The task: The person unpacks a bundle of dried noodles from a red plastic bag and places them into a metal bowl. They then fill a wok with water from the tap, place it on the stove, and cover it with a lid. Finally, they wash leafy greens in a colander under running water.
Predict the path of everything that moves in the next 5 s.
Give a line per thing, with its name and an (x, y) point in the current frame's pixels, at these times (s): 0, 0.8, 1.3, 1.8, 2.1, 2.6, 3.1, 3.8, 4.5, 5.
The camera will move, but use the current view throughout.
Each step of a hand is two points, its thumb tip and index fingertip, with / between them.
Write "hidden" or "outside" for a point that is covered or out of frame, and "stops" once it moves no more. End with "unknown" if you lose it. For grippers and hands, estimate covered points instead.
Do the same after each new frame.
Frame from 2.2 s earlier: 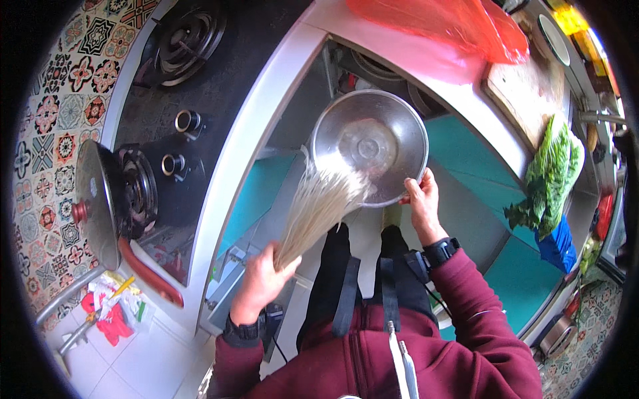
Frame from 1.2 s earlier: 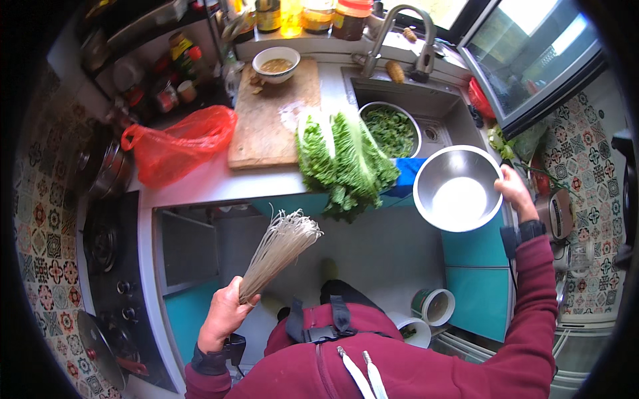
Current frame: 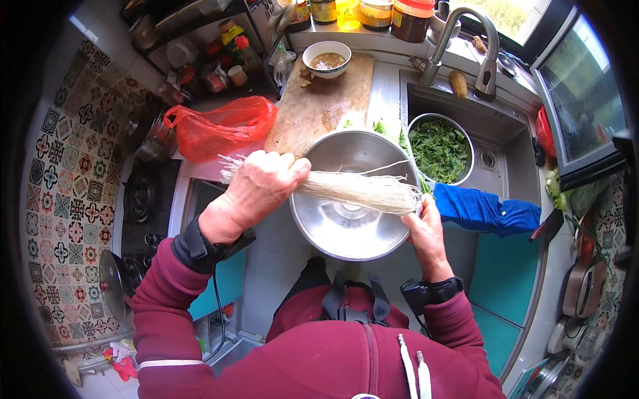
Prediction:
bundle of dried noodles: (324, 186) (315, 167) (311, 158) (311, 134) (312, 126) (315, 127) (316, 129) (316, 129) (310, 133) (284, 100)
metal bowl: (354, 198) (332, 174) (327, 166) (322, 142) (320, 134) (324, 131) (325, 131) (327, 132) (322, 135) (306, 131)
left hand: (294, 174)/(294, 174) (290, 183)/(292, 156) (284, 172)/(293, 144) (282, 149)/(301, 113) (281, 138)/(304, 103) (285, 137)/(308, 104) (287, 148)/(316, 103) (306, 146)/(315, 106) (295, 122)/(313, 110) (256, 95)/(261, 86)
right hand: (405, 214)/(410, 206) (374, 203)/(382, 196) (365, 196)/(373, 188) (358, 175)/(368, 171) (354, 169)/(364, 163) (357, 166)/(366, 161) (359, 166)/(369, 164) (359, 165)/(369, 162) (357, 167)/(366, 165) (344, 164)/(352, 160)

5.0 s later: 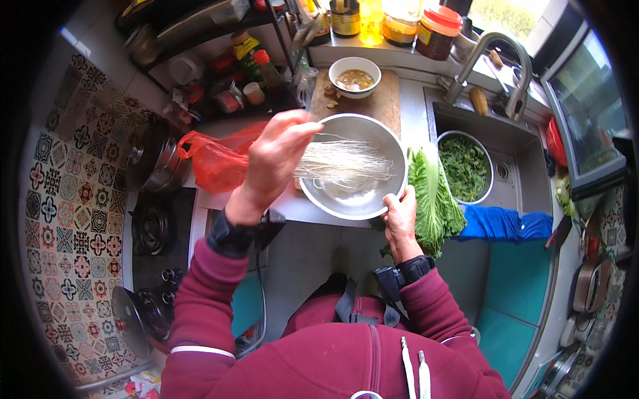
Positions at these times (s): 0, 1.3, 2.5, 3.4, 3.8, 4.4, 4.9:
metal bowl: (352, 167) (334, 137) stops
red plastic bag: (220, 160) (220, 160) (185, 176) (145, 166) (154, 196) (206, 180) (250, 194)
left hand: (306, 132)/(314, 121) (209, 155)/(216, 130) (161, 175)/(154, 161) (137, 171)/(131, 177) (178, 173)/(173, 148) (218, 155)/(223, 151) (257, 173)/(261, 172)
right hand: (386, 196)/(393, 192) (356, 199)/(358, 191) (265, 203)/(274, 179) (252, 128)/(246, 132) (178, 177)/(179, 156) (240, 165)/(240, 156) (263, 191)/(260, 176)

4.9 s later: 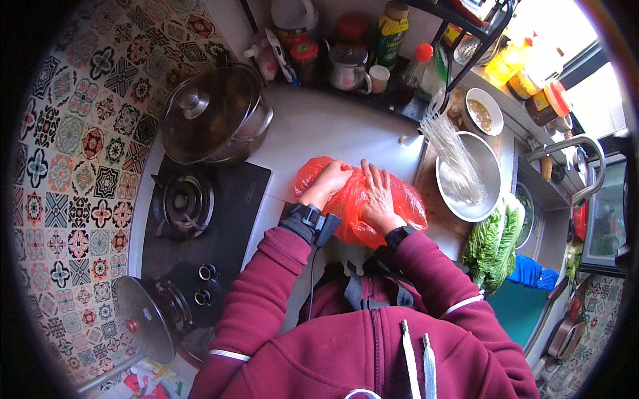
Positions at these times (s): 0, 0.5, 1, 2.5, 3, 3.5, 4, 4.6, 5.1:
red plastic bag: (357, 202) (355, 204) (381, 181) (367, 218) (365, 222) (353, 248) (336, 307) (273, 339) hidden
cabinet door: hidden hidden hidden hidden hidden (267, 375) (267, 375) (266, 377) (264, 361)
left hand: (351, 170)/(351, 169) (348, 161)/(350, 162) (365, 148)/(367, 140) (364, 199)/(363, 191) (354, 206)/(362, 202) (336, 281)/(339, 269) (294, 372)/(278, 374) outside (279, 369)/(277, 364)
right hand: (358, 195)/(356, 176) (366, 199)/(361, 184) (409, 198)/(395, 190) (372, 197)/(374, 191) (373, 220)/(377, 217) (370, 274)/(376, 266) (348, 310)/(341, 297) (260, 341)/(259, 336) (312, 345)/(314, 341)

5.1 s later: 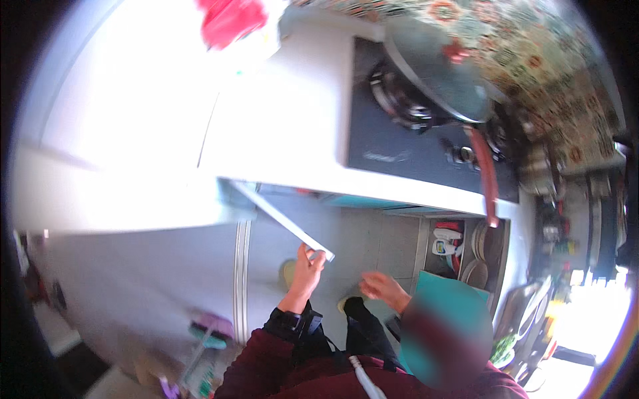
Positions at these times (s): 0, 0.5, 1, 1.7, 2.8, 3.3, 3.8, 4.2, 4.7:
cabinet door: (285, 219) (309, 199) (437, 211) hidden hidden hidden hidden hidden hidden
glass lid with red knob: (441, 66) (441, 66) (441, 66) (428, 31) (288, 121) hidden hidden hidden hidden
black wok with red handle: (431, 86) (431, 86) (431, 86) (434, 77) (507, 188) (485, 365) outside outside (474, 384)
left hand: (323, 253)/(316, 246) (326, 208)/(326, 211) (457, 66)/(465, 43) outside (281, 117)/(281, 102) (546, 187)/(545, 178) (538, 340)/(538, 339) (518, 343)/(520, 338) (521, 336)/(519, 333)
right hand: (370, 280)/(363, 278) (421, 346)/(421, 348) (493, 206)/(481, 195) (469, 161)/(457, 144) (496, 287)/(498, 276) outside outside outside (462, 396)/(460, 397)

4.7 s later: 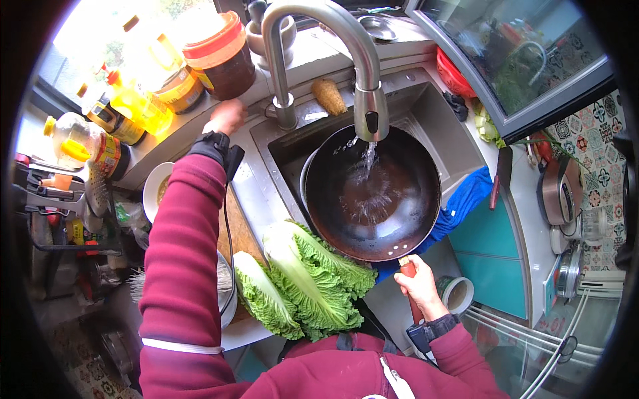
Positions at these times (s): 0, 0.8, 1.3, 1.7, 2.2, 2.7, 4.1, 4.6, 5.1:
left hand: (247, 112)/(244, 120) (253, 222)/(248, 216) (243, 235)/(235, 224) (241, 225)/(232, 218) (240, 223)/(225, 212) (239, 227)/(221, 209) (240, 229)/(222, 201) stops
right hand: (396, 275)/(400, 265) (394, 259)/(396, 248) stops

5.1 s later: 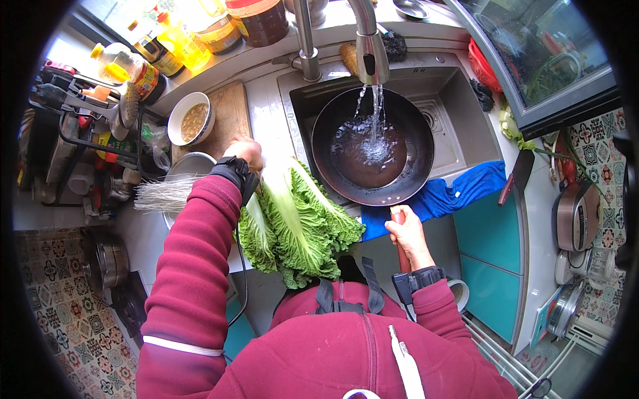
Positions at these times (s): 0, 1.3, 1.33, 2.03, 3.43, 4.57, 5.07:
black wok with red handle: (372, 146) (373, 146) (373, 146) (373, 147) (388, 153) (279, 333) (199, 378)
left hand: (253, 168)/(239, 142) (257, 168)/(244, 146) (257, 168)/(244, 146) (257, 169)/(244, 146) (291, 70)/(291, 56) (299, 382)/(299, 381) outside
right hand: (387, 224)/(392, 213) (387, 224)/(392, 214) (387, 224)/(392, 214) (388, 225)/(392, 214) (398, 244)/(405, 231) (364, 362)/(353, 358) (244, 396)/(237, 389)

